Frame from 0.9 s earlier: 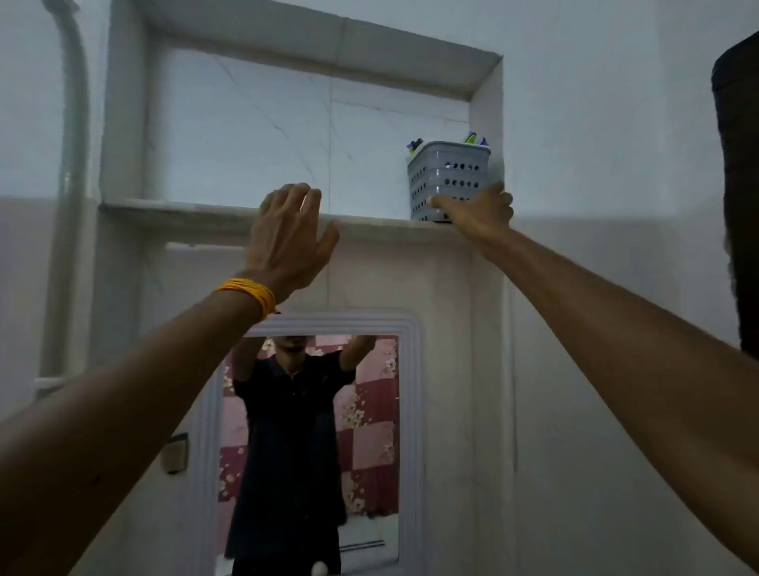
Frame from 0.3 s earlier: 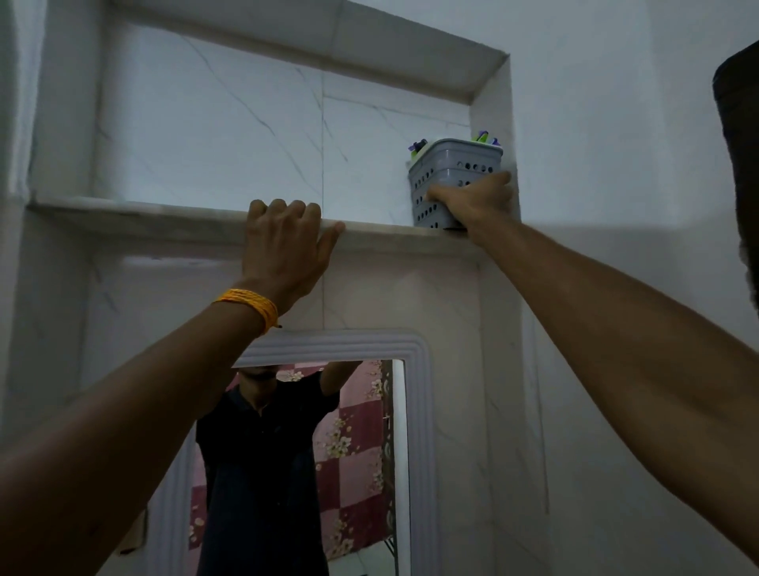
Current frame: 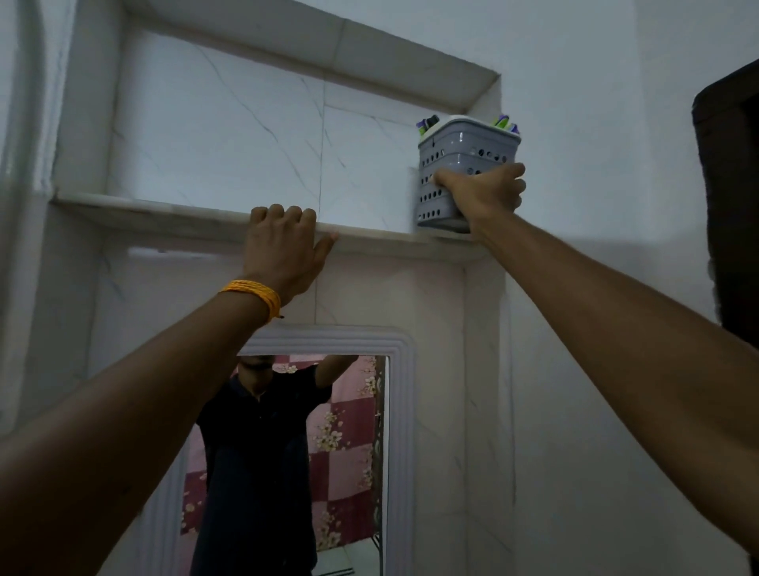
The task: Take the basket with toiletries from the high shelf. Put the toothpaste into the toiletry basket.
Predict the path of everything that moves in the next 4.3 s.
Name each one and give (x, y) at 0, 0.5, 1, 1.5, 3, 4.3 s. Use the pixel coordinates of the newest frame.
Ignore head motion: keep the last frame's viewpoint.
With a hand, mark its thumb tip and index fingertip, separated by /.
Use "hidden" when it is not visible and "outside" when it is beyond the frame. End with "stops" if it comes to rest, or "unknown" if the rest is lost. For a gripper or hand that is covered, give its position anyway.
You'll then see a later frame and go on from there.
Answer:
gray perforated toiletry basket: (466, 173) (489, 279) outside outside outside outside
left hand: (333, 237)/(302, 239) (380, 357)/(356, 327) outside outside outside outside
right hand: (434, 174)/(498, 173) (455, 294)/(520, 268) outside outside outside outside

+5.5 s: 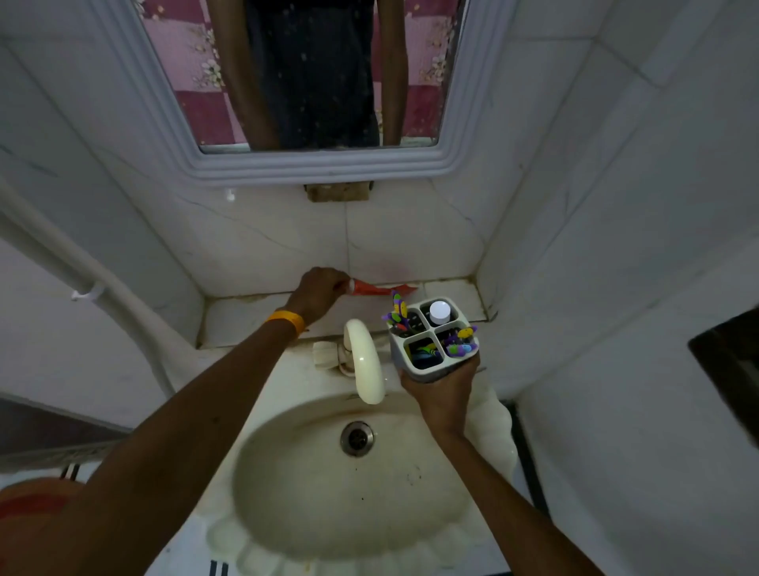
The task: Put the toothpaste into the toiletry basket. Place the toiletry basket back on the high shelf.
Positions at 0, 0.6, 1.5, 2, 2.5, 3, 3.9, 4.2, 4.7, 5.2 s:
gray perforated toiletry basket: (433, 342) (434, 343) (442, 348) (438, 343) (442, 344) (439, 318) hidden hidden hidden hidden
purple and red toothpaste tube with white cap: (440, 314) (441, 316) (449, 311) (437, 309) (439, 310) (447, 275) hidden hidden hidden hidden
red toothpaste tube with red cap: (377, 289) (409, 281) (431, 362) (424, 349) (426, 356) (426, 304) hidden hidden hidden hidden
left hand: (347, 287)/(348, 287) (378, 234)/(379, 226) (434, 335)/(436, 322) (425, 323)/(415, 316) (427, 337)/(421, 324) (388, 253)/(369, 243) unknown
right hand: (394, 377)/(457, 334) (394, 377)/(457, 334) (393, 375)/(458, 338) (394, 362)/(453, 332) (395, 367)/(460, 336) (400, 338)/(466, 300) unknown

